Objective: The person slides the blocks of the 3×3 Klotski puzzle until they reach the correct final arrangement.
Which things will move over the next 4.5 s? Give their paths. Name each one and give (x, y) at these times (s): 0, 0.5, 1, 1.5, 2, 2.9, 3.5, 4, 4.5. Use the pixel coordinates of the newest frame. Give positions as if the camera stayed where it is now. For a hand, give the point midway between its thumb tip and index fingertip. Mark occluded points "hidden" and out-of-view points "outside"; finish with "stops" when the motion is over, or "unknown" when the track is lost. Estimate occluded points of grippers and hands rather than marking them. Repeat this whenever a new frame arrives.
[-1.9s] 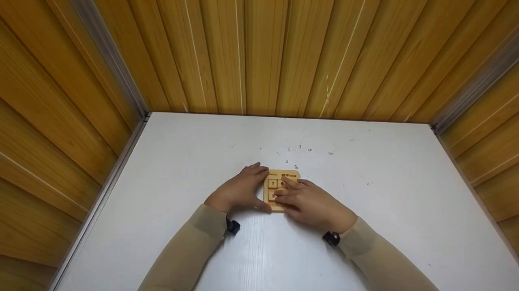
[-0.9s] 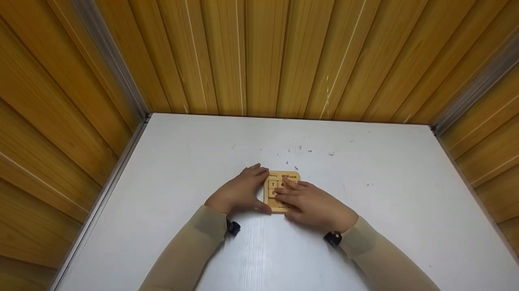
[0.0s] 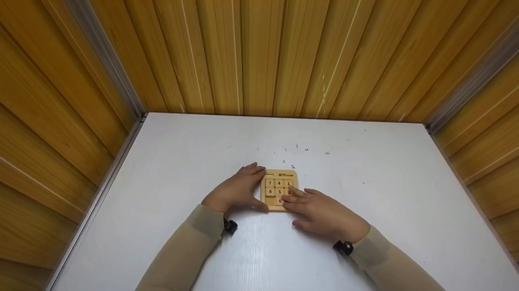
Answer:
right hand: (291, 216) (291, 217) (288, 217) (283, 216) (280, 216) (301, 214) (302, 215) (298, 215) (294, 215)

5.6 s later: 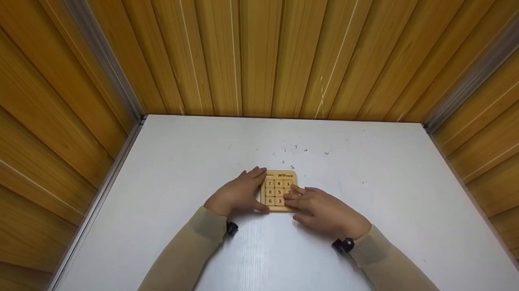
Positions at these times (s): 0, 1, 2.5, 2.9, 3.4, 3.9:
right hand: (293, 211) (298, 208) (305, 210) (297, 192) (296, 195) (296, 197)

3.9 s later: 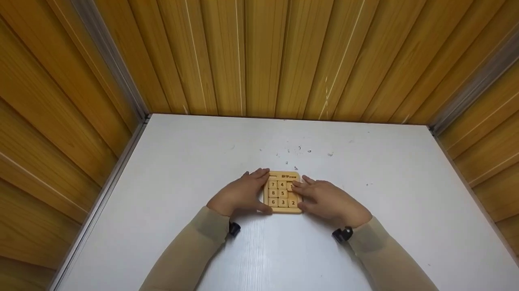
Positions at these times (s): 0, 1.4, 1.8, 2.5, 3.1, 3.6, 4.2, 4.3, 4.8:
right hand: (299, 198) (300, 204) (299, 202) (290, 191) (289, 196) (291, 195) (293, 197) (293, 197) (296, 201)

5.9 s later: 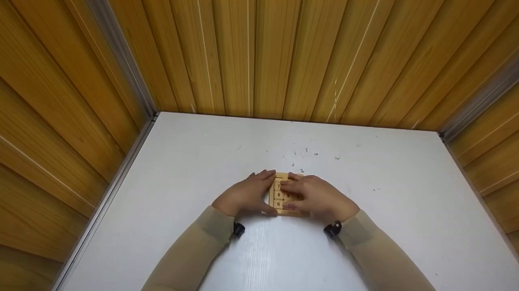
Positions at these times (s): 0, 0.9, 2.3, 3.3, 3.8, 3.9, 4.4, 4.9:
right hand: (286, 199) (288, 204) (296, 204) (287, 213) (286, 211) (286, 210) (286, 207) (286, 206)

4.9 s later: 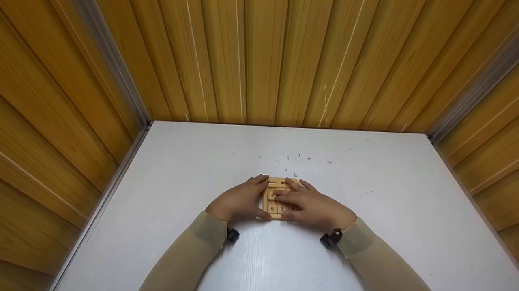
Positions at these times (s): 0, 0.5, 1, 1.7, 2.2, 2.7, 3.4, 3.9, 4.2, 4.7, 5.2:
right hand: (280, 210) (282, 207) (281, 206) (281, 207) (278, 214) (281, 221) (280, 216) stops

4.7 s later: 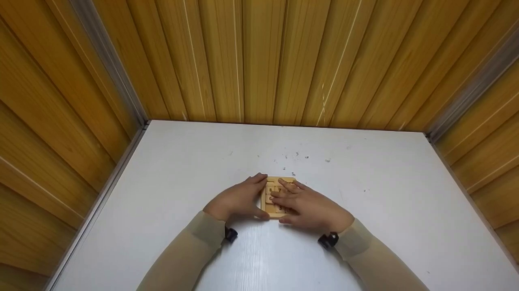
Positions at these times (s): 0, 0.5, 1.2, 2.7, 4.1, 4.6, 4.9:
right hand: (279, 212) (279, 212) (293, 224) (284, 225) (300, 224) stops

